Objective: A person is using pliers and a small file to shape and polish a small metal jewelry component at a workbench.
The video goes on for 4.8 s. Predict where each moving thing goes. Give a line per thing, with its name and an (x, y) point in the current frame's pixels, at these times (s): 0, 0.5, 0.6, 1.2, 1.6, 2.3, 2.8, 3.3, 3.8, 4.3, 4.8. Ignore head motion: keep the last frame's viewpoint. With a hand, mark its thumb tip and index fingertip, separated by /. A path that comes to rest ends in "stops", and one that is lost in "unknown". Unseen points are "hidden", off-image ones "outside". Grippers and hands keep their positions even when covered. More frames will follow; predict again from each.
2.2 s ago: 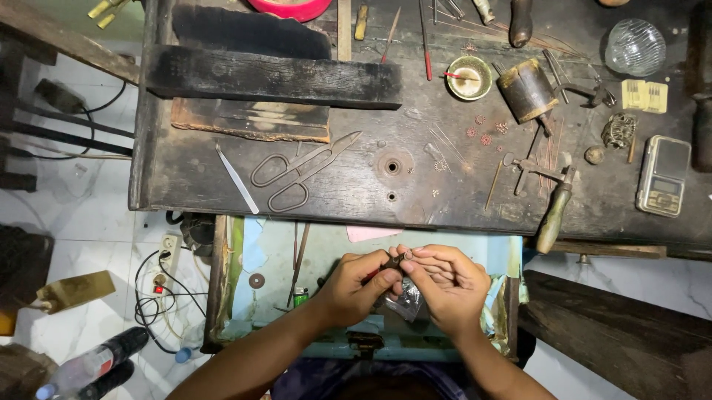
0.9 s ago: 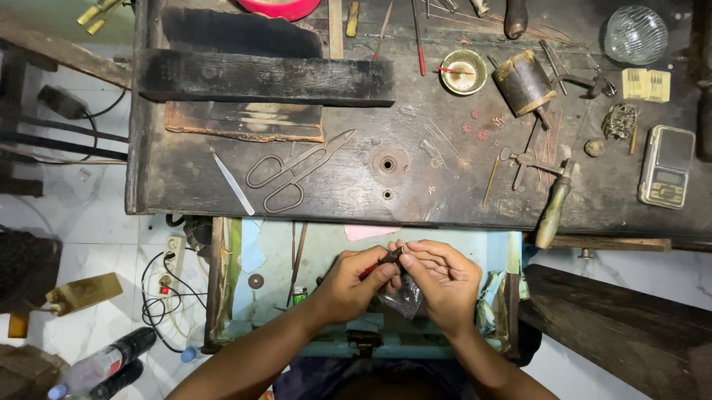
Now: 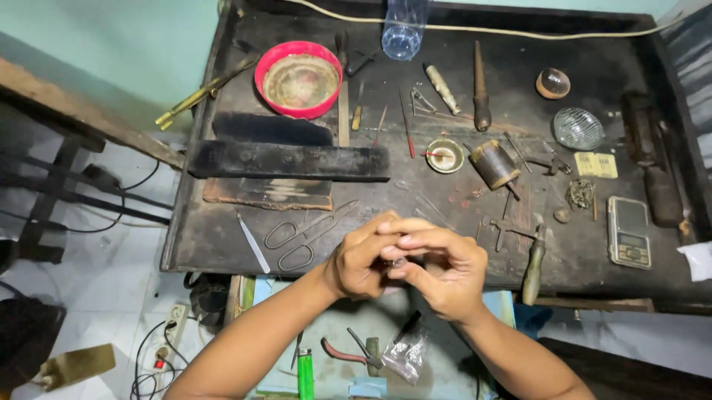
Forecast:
small metal ring: (398, 262) (412, 273) (410, 274) (404, 291) (404, 297) (407, 310) (403, 306) (435, 256) (438, 256) (431, 264) (423, 268)
left hand: (407, 263)/(409, 250) (408, 256)/(409, 268) (409, 259)/(406, 268) (414, 296)/(400, 287) (416, 303)/(419, 288) (411, 314)/(411, 310) (401, 306)/(409, 294) (412, 273)/(430, 268) (403, 263)/(421, 258) (409, 271)/(418, 270) (408, 277)/(412, 282)
right hand: (389, 266)/(398, 247) (406, 273)/(411, 268) (407, 276)/(409, 270) (404, 283)/(408, 286) (401, 301)/(410, 294) (402, 314)/(412, 304) (404, 318)/(409, 295) (443, 258)/(451, 258) (436, 262)/(445, 253) (431, 267)/(430, 259) (420, 277)/(427, 250)

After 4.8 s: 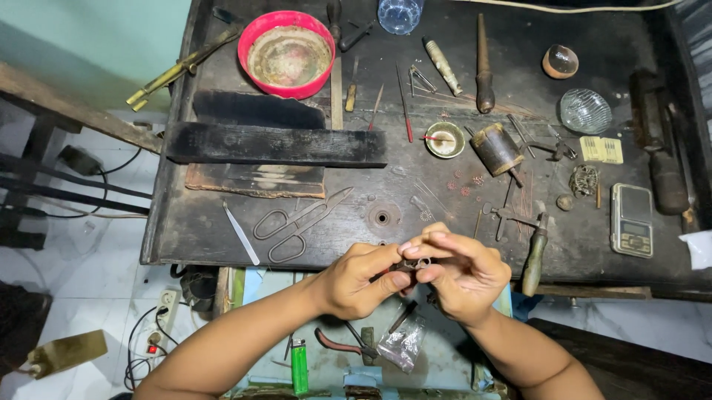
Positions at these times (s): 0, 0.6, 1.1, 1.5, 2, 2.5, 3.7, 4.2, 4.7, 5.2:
red-handled pliers: (396, 268) (398, 269) (384, 300) (374, 297) (371, 297) (374, 300) (374, 296) (377, 305) (395, 306) (377, 291)
small metal ring: (424, 262) (425, 258) (400, 283) (383, 278) (383, 277) (382, 277) (381, 277) (383, 290) (408, 299) (419, 275)
left hand: (408, 272)/(411, 276) (411, 272)/(418, 278) (391, 303)/(397, 311) (379, 297)/(385, 308) (380, 293)/(383, 325) (378, 295)/(382, 327) (379, 292)/(381, 323) (381, 304)/(387, 307) (403, 309)/(408, 295) (383, 295)/(393, 299)
right hand: (420, 272)/(428, 242) (424, 261)/(431, 255) (403, 292)/(412, 279) (383, 289)/(387, 283) (384, 285)/(389, 283) (383, 283)/(387, 281) (383, 284)/(386, 282) (389, 301)/(397, 283) (415, 302)/(424, 293) (411, 288)/(426, 272)

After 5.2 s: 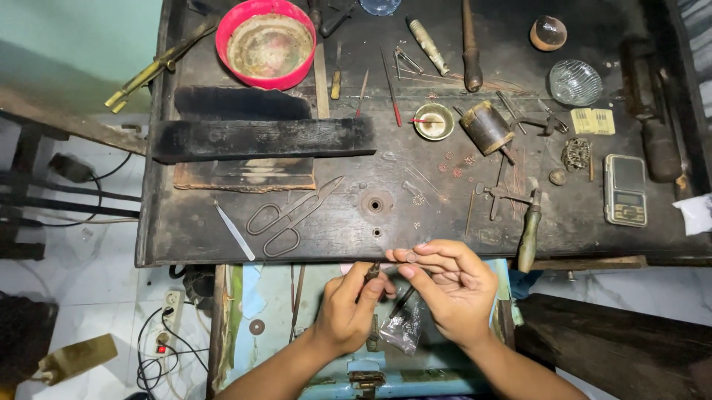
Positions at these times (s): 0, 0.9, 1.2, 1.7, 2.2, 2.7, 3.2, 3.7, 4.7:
red-handled pliers: (370, 277) (365, 277) (371, 280) (374, 284) (372, 282) (374, 282) (374, 293) (371, 309) (374, 311)
small metal ring: (411, 258) (409, 251) (409, 250) (405, 254) (391, 268) (389, 271) (385, 287) (383, 303) (389, 306)
left hand: (376, 280)/(387, 283) (371, 279)/(383, 287) (374, 285)/(387, 282) (381, 290)/(393, 280) (377, 288)/(387, 261) (377, 287)/(386, 269) (380, 298)/(388, 281) (391, 308)/(383, 308) (400, 308)/(390, 311)
right hand: (404, 271)/(417, 254) (404, 261)/(415, 236) (402, 262)/(414, 245) (401, 263)/(405, 248) (393, 270)/(393, 260) (391, 275)/(392, 264) (389, 286)/(392, 280) (384, 311)/(387, 296) (393, 302)/(394, 301)

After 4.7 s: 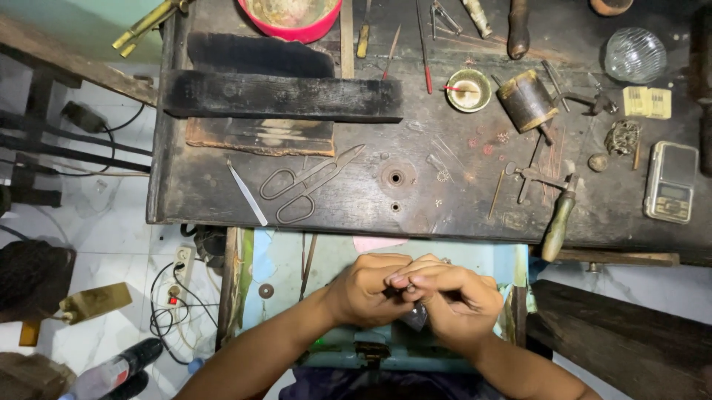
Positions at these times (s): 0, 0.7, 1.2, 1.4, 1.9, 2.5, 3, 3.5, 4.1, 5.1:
red-handled pliers: (392, 291) (372, 244) (407, 286) (420, 287) (421, 287) (387, 268) (401, 270) (399, 283) (394, 287) (392, 315)
small metal ring: (409, 289) (425, 231) (445, 208) (442, 210) (447, 218) (430, 237) (430, 243) (430, 253) (427, 263) (427, 266)
short dark metal rod (mandrel): (425, 279) (425, 279) (425, 279) (425, 279) (423, 270) (419, 257) (419, 254) (420, 265) (414, 270) (417, 279)
left hand: (420, 291)/(409, 293) (390, 246)/(402, 244) (393, 288)/(393, 285) (412, 296)/(413, 283) (392, 306)/(412, 271) (419, 256)/(416, 243) (424, 257)/(430, 249) (421, 256)/(430, 263) (428, 262)/(428, 267) (409, 298)/(416, 277)
right hand: (414, 285)/(416, 284) (428, 235)/(430, 216) (449, 209)/(458, 192) (445, 210)/(458, 191) (448, 220)/(454, 207) (428, 242)/(436, 230) (430, 249)/(441, 237) (427, 261)/(435, 248) (424, 266)/(430, 259) (432, 268)/(439, 260)

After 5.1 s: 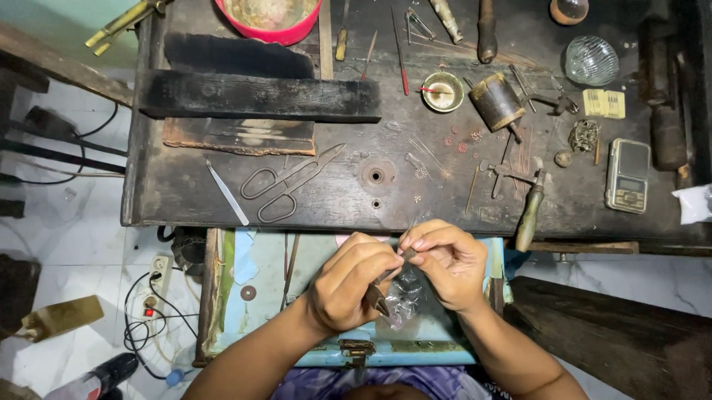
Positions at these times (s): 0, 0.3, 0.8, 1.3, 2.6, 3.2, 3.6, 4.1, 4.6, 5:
red-handled pliers: (375, 299) (376, 299) (372, 276) (373, 244) (391, 238) (384, 241) (394, 234) (392, 245) (397, 231) (354, 236)
small metal ring: (408, 254) (414, 246) (414, 249) hidden (418, 216) (419, 213) (418, 216) (418, 212) (419, 213) (416, 230)
short dark metal rod (mandrel): (398, 263) (409, 252) (411, 249) (431, 245) (420, 220) (419, 217) (420, 218) (419, 215) (420, 217) (417, 233)
left hand: (390, 282)/(397, 263) (389, 290)/(402, 264) (401, 253)/(406, 250) (388, 258)/(389, 205) (393, 248)/(406, 232) (382, 245)/(399, 230) (395, 239)/(408, 217) (403, 255)/(408, 241) (398, 240)/(417, 222) (372, 229)/(368, 209)
right hand: (413, 257)/(419, 249) (415, 251)/(421, 235) (407, 257)/(424, 246) (432, 244)/(460, 241) (423, 224)/(424, 213) (424, 223)/(422, 210) (424, 227)/(419, 214) (426, 223)/(421, 213) (424, 223)/(423, 212) (416, 233)/(415, 223)

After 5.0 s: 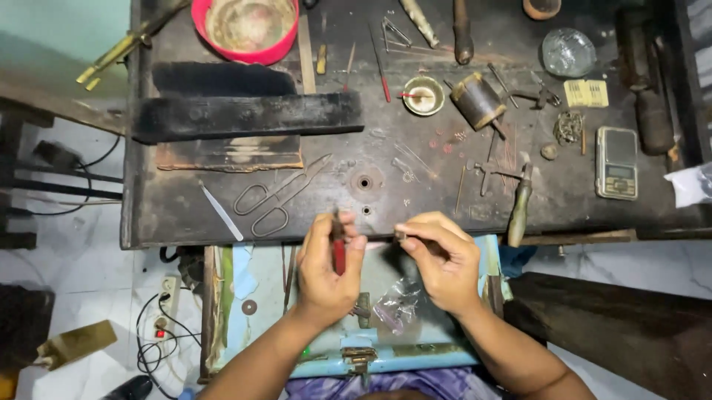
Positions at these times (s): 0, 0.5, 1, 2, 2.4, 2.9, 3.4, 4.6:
red-handled pliers: (338, 244) (358, 271) (354, 262) (399, 279) (397, 275) (393, 275) (393, 273) (391, 266)
small metal ring: (400, 234) (401, 243) (401, 252) (416, 242) (412, 244) (407, 242) (404, 239) (393, 232)
short dark metal rod (mandrel): (400, 237) (396, 266) (401, 253) (417, 242) (412, 244) (407, 242) (404, 239) (393, 232)
left hand: (356, 237)/(350, 217) (391, 263)/(384, 246) (383, 264)/(376, 236) (397, 288)/(428, 284) (395, 282)/(422, 283) (390, 277)/(414, 285) (389, 275)/(416, 277) (384, 263)/(410, 271)
right hand: (401, 237)/(399, 227) (393, 256)/(395, 256) (400, 247)/(401, 244) (422, 232)/(422, 235) (417, 236)/(418, 241) (414, 238)/(412, 238) (411, 235)/(408, 235) (399, 232)/(396, 229)

